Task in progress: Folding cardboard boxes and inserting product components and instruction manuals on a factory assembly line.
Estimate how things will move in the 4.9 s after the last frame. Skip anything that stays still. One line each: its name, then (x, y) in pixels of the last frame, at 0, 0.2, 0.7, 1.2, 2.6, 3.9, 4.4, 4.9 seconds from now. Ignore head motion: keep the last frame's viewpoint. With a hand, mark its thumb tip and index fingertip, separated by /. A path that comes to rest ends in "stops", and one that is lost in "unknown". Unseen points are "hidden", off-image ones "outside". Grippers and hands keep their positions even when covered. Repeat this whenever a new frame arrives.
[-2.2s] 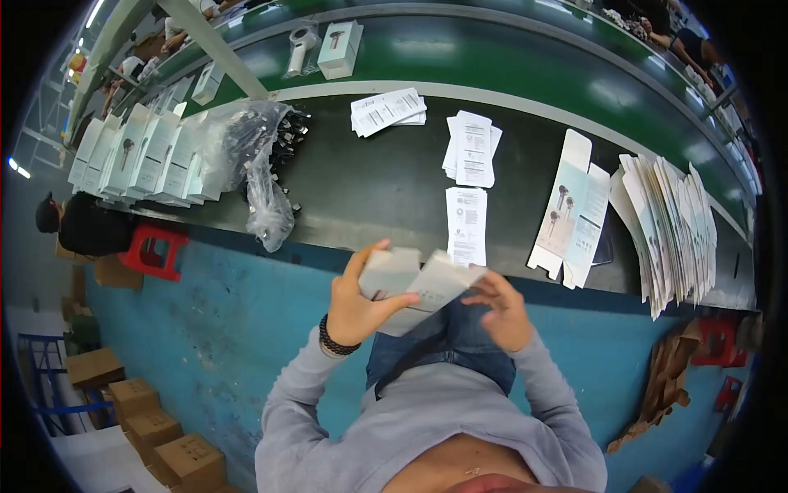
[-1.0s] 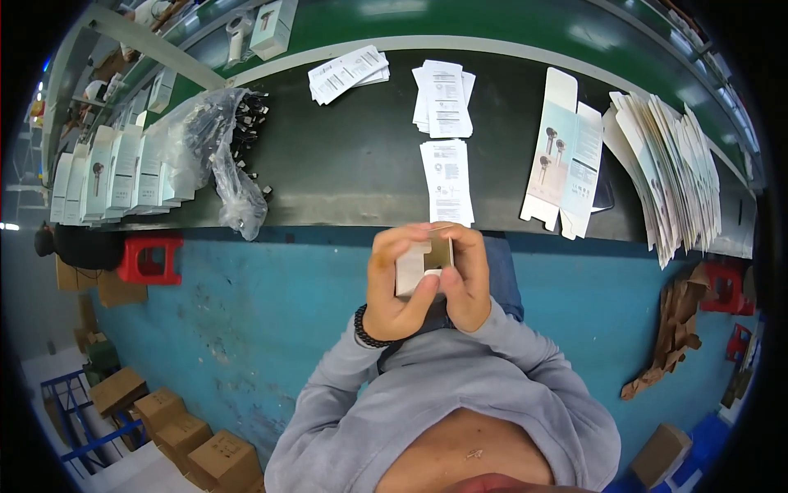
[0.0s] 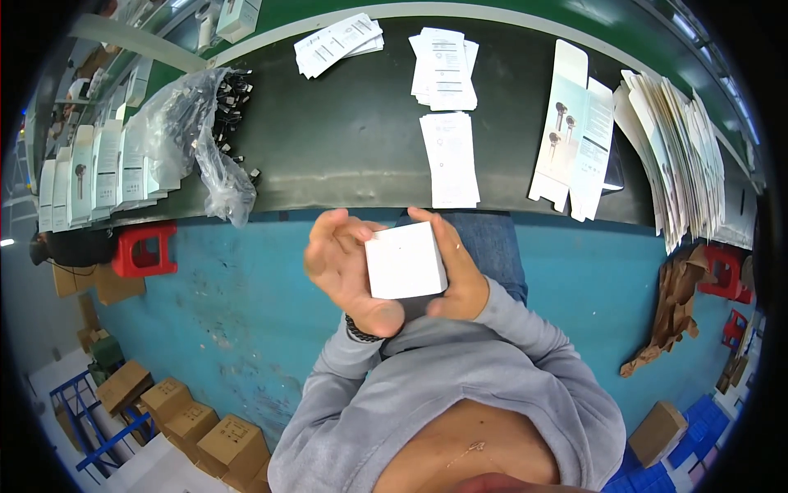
mint and white product box: (405, 261) (400, 261) (411, 296) (355, 251) (392, 204) (297, 235) (346, 224) (291, 8)
white instruction leaflet: (451, 159) (451, 159) (451, 159) (450, 165) (494, 114) (312, 239) hidden hidden
short black cable: hidden hidden hidden hidden hidden (252, 73) (372, 225) hidden
left hand: (394, 357)/(309, 233) (391, 345)/(336, 231) (377, 347)/(394, 266) (360, 321)/(347, 244) (399, 275)/(366, 204) (341, 280)/(304, 239) (368, 273)/(322, 219) (283, 12)/(278, 13)
right hand: (430, 303)/(433, 210) (408, 311)/(420, 211) (402, 367)/(377, 343) (468, 210)/(463, 195) (569, 131)/(567, 94) (260, 71)/(264, 64) (366, 228)/(326, 190) (680, 133)/(689, 107)

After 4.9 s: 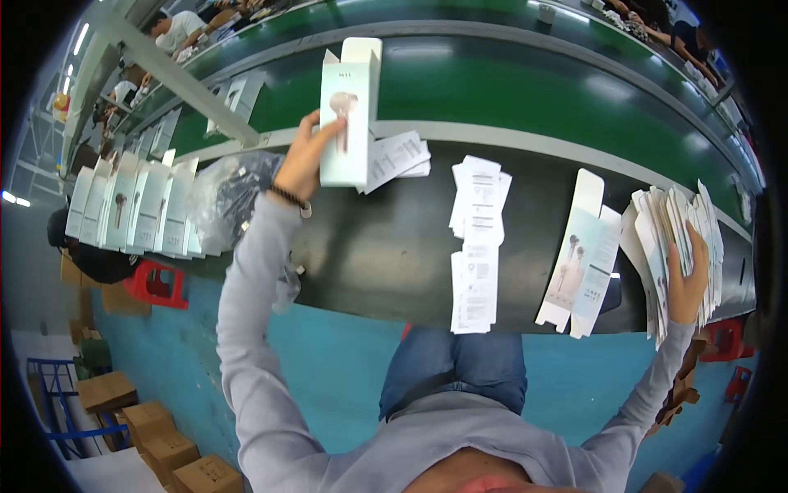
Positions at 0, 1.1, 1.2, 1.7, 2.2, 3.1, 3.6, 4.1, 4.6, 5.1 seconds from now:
mint and white product box: (348, 117) (322, 95) stops
mint and white product box: hidden hidden hidden (621, 260) (554, 284) (454, 389) (447, 377) (423, 374) (466, 353) (446, 372)
left hand: (341, 122)/(334, 114) (374, 123)/(365, 95) (377, 130)/(369, 102) (415, 210)/(418, 172) (493, 349)/(532, 384) (450, 418)/(457, 353) (435, 395)/(442, 357) (373, 386)/(412, 320) (458, 412)/(434, 337) (457, 377)/(440, 353)
right hand: (674, 250)/(686, 223) (653, 280)/(662, 258) (653, 280)/(661, 258) (621, 282)/(631, 273) (584, 337)/(586, 327) (494, 361)/(466, 364) (472, 370)/(470, 352) (435, 383)/(434, 344) (456, 384)/(487, 312) (464, 384)/(464, 342)

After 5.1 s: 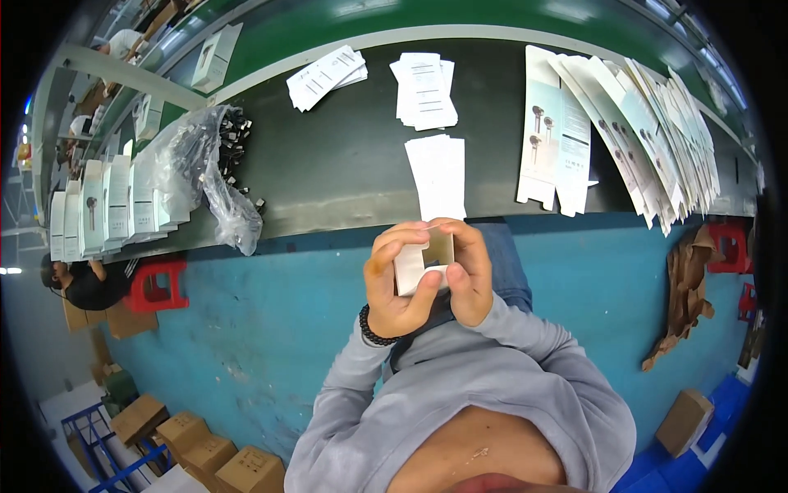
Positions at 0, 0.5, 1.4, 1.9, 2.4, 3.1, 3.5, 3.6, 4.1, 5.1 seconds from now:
mint and white product box: (424, 261) (410, 264) (367, 289) (382, 298) (363, 299) (387, 258) (382, 246) (388, 252) (391, 252) (308, 277)
white instruction leaflet: (437, 177) (437, 177) (437, 177) (437, 177) (442, 181) (420, 191) (448, 245) (425, 215) (387, 217) (326, 280)
left hand: (440, 270)/(405, 230) (433, 278)/(398, 267) (356, 387)/(262, 282) (361, 353)/(374, 279) (371, 364)/(382, 309) (405, 300)/(378, 250) (406, 299)/(381, 248) (408, 303)/(387, 250) (410, 305)/(391, 251) (357, 307)/(317, 276)
right hand: (449, 274)/(438, 225) (441, 268)/(425, 235) (414, 334)/(404, 251) (433, 292)/(416, 244) (465, 218)/(457, 207) (504, 196)/(489, 164) (511, 164)/(492, 147) (482, 161)/(467, 144) (430, 187)/(408, 170) (264, 204)/(259, 197)

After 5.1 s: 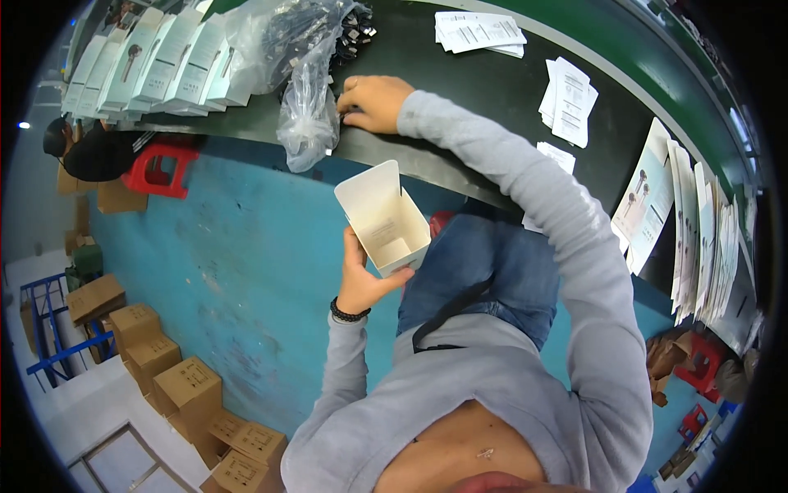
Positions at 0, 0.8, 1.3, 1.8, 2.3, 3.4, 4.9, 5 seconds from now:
mint and white product box: (385, 224) (434, 163) outside outside outside stops
mint and white product box: hidden hidden (693, 232) (679, 239) (682, 204) (517, 242) (535, 259) (533, 264)
white instruction leaflet: (384, 232) (433, 175) hidden hidden hidden hidden hidden hidden
left hand: (409, 272)/(374, 223) (440, 239)/(425, 175) outside outside (558, 196)/(637, 176) (520, 268)/(524, 197) (537, 269)/(552, 242) (548, 315)/(543, 259)
right hand: (349, 124)/(345, 114) (633, 252)/(649, 170) (685, 289)/(712, 275) (683, 294)/(696, 278) (701, 278)/(707, 271) (579, 273)/(573, 224) (570, 275)/(574, 246) (557, 272)/(556, 254)

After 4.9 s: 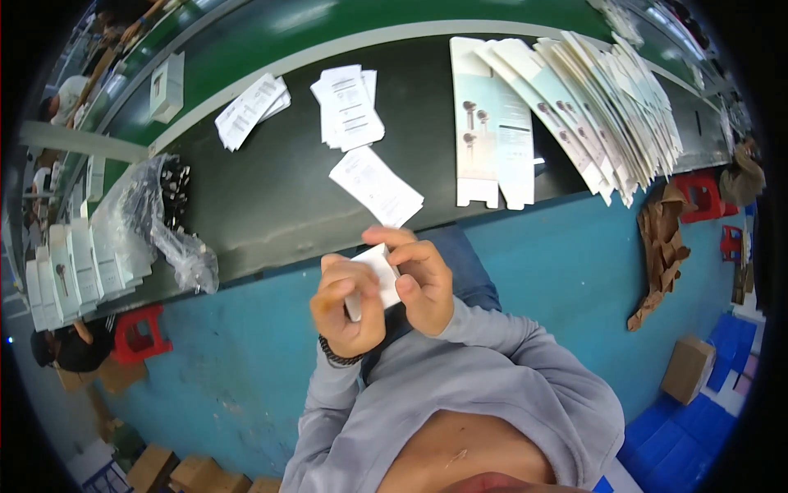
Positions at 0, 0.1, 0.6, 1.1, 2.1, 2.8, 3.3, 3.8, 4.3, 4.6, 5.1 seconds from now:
mint and white product box: (373, 281) (366, 291) (368, 289) (336, 311) (340, 311) (344, 315) (343, 285) (385, 271) (343, 277) (283, 309) (277, 301)
white instruction leaflet: (377, 186) (377, 186) (377, 186) (377, 186) (378, 188) (379, 182) (414, 139) (436, 239) (340, 255) (292, 314) hidden
left hand: (370, 294)/(328, 283) (399, 330)/(306, 312) (417, 353)/(290, 309) (297, 403)/(218, 308) (325, 366)/(335, 336) (318, 365)/(334, 329) (339, 340)/(332, 296) (382, 336)/(356, 269) (354, 338)/(329, 283) (323, 354)/(303, 318) (311, 337)/(285, 309)
right hand: (398, 282)/(389, 252) (388, 286)/(378, 270) (380, 302)/(368, 241) (370, 345)/(353, 262) (393, 235)/(402, 225) (383, 213)/(388, 207) (470, 148)/(466, 134) (500, 205)/(478, 208) (295, 228)/(266, 198) (202, 186)/(193, 177) (186, 176)/(191, 170)

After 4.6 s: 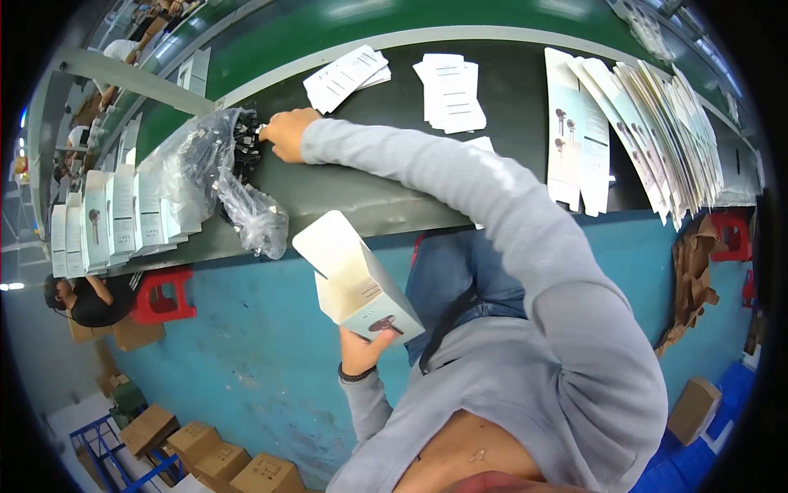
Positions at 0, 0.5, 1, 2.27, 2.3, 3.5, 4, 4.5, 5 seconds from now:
mint and white product box: (357, 283) (372, 287) (475, 324) (489, 262) (482, 245) (291, 16) outside stops
flat mint and white box blank: hidden hidden hidden hidden hidden (653, 119) (656, 112) (659, 108) (659, 86)
white instruction leaflet: (364, 291) hidden hidden (450, 253) (444, 246) hidden hidden hidden hidden
short black cable: (261, 131) (246, 130) (317, 59) (460, 280) (450, 274) hidden hidden hidden hidden
left hand: (394, 334)/(371, 297) (376, 317)/(349, 286) (395, 293)/(376, 254) (462, 311)/(429, 246) (456, 306)/(421, 239) (257, 29)/(242, 30) (314, 59)/(300, 35) (302, 52)/(286, 42) (358, 41)/(337, 4)
right hand: (278, 149)/(267, 139) (257, 137)/(263, 133) (326, 30)/(327, 53) (521, 277)/(520, 249) (532, 264)/(527, 233) (678, 159)/(684, 150) (674, 150)/(674, 147) (671, 143)/(673, 145) (692, 131)/(696, 137)

